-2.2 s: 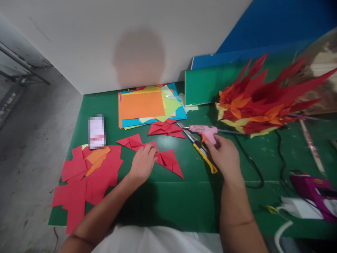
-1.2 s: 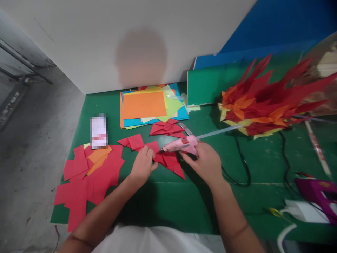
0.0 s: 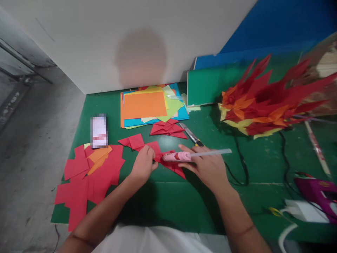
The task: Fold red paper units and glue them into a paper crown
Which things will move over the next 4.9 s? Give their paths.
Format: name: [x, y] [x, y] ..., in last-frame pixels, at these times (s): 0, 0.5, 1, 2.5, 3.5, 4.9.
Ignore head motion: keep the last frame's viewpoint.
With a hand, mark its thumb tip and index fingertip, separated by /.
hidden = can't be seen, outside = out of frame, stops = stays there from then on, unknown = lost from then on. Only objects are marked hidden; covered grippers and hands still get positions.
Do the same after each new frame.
pink hot glue gun: [179, 157] [178, 161] [183, 151] [207, 133] stops
chain of folded red paper units: [152, 150] [152, 150] [151, 149] [151, 149] [150, 149] [145, 146]
left hand: [152, 160]/[154, 159] [152, 160]/[154, 159] [152, 160]/[154, 159] [156, 158]/[159, 154] unknown
right hand: [180, 161]/[179, 147] [180, 165]/[179, 153] [183, 155]/[189, 158] [171, 159]/[165, 156] [167, 162]/[164, 161] [163, 126]/[150, 121]

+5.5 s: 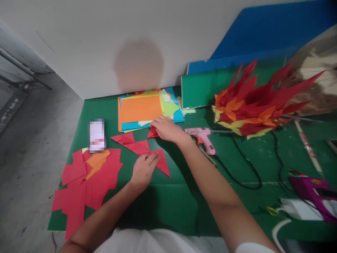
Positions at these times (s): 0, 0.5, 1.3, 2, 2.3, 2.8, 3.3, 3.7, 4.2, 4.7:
folded red paper unit: [154, 132] [152, 135] [175, 165] [168, 166] [166, 171] stops
left hand: [152, 162]/[159, 156] [157, 164]/[160, 158] [151, 162]/[151, 162] [157, 164]/[151, 157] [154, 161]/[151, 157] [154, 162]/[152, 157] [154, 161]/[152, 158] [154, 162]/[153, 158] [155, 162]/[155, 159] [156, 162]/[158, 160]
right hand: [157, 128]/[152, 129] [155, 132]/[152, 135] [170, 159]/[178, 163] [164, 159]/[159, 161] [161, 162]/[157, 163] [163, 161]/[158, 158] [162, 160]/[159, 160] [162, 160]/[158, 159] [161, 160]/[157, 159] [177, 146]/[176, 145]

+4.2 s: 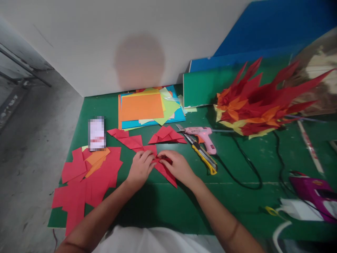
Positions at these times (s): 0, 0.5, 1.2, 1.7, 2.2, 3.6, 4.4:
pink hot glue gun: [202, 134] [202, 134] [204, 134] [182, 143] [172, 148] [196, 136] [196, 129]
left hand: [155, 161]/[155, 158] [156, 161]/[158, 159] [150, 162]/[153, 163] [150, 163]/[152, 164] [151, 163]/[152, 164] [151, 163]/[154, 162] [159, 166]/[159, 163]
right hand: [161, 159]/[158, 158] [178, 146]/[177, 145] [209, 140]/[208, 136] [179, 151]/[187, 144] [176, 152]/[176, 148] [196, 144]/[202, 135] [200, 140]/[203, 130]

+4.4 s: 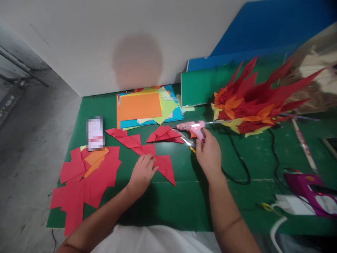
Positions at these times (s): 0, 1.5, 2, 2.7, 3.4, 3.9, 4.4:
chain of folded red paper units: [141, 149] [140, 149] [139, 148] [139, 149] [136, 136] stops
folded red paper unit: [165, 167] [166, 168] [165, 167] [165, 165] [154, 156] stops
folded red paper unit: [162, 133] [155, 135] [153, 134] [166, 126] [169, 130] [165, 149] [168, 154]
left hand: [157, 165]/[157, 162] [154, 163]/[162, 153] [157, 163]/[155, 149] [158, 165]/[151, 155] [149, 152]/[147, 135] [146, 149]/[148, 150] [144, 149]/[149, 144]
right hand: [198, 139]/[201, 128] [163, 145]/[159, 136] [161, 143]/[160, 144] [176, 140]/[175, 141] [180, 143]/[181, 143] [168, 155]/[169, 145] [169, 155]/[166, 144]

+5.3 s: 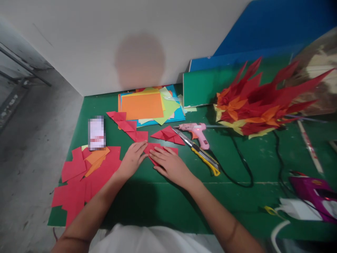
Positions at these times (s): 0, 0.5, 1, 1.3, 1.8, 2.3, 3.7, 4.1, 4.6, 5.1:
folded red paper unit: hidden hidden hidden hidden [155, 160] hidden [153, 148] stops
folded red paper unit: [164, 151] [163, 152] [162, 152] [162, 152] [165, 159] [163, 163] [165, 162] [162, 167] stops
left hand: [148, 153]/[150, 144] [146, 152]/[151, 145] [146, 152]/[151, 145] [147, 150]/[152, 147] [153, 153]/[157, 150] [152, 155]/[154, 155] [155, 163]/[150, 149] [156, 162]/[153, 150] [155, 160]/[153, 150] [153, 155]/[153, 149]
right hand: [154, 165]/[148, 155] [155, 165]/[147, 156] [155, 165]/[148, 157] [156, 164]/[149, 157] [167, 155]/[166, 145] [160, 164]/[162, 154] [163, 156]/[159, 148] [158, 160]/[158, 151] [160, 161]/[158, 156] [159, 165]/[156, 154]

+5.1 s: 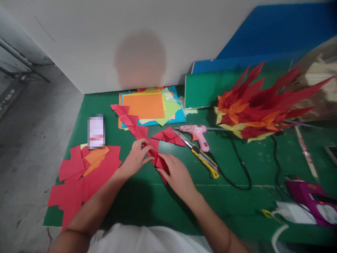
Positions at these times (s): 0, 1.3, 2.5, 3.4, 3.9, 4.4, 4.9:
right hand: [159, 166]/[156, 154] [155, 171]/[155, 158] [157, 168]/[156, 164] [156, 170]/[154, 163] stops

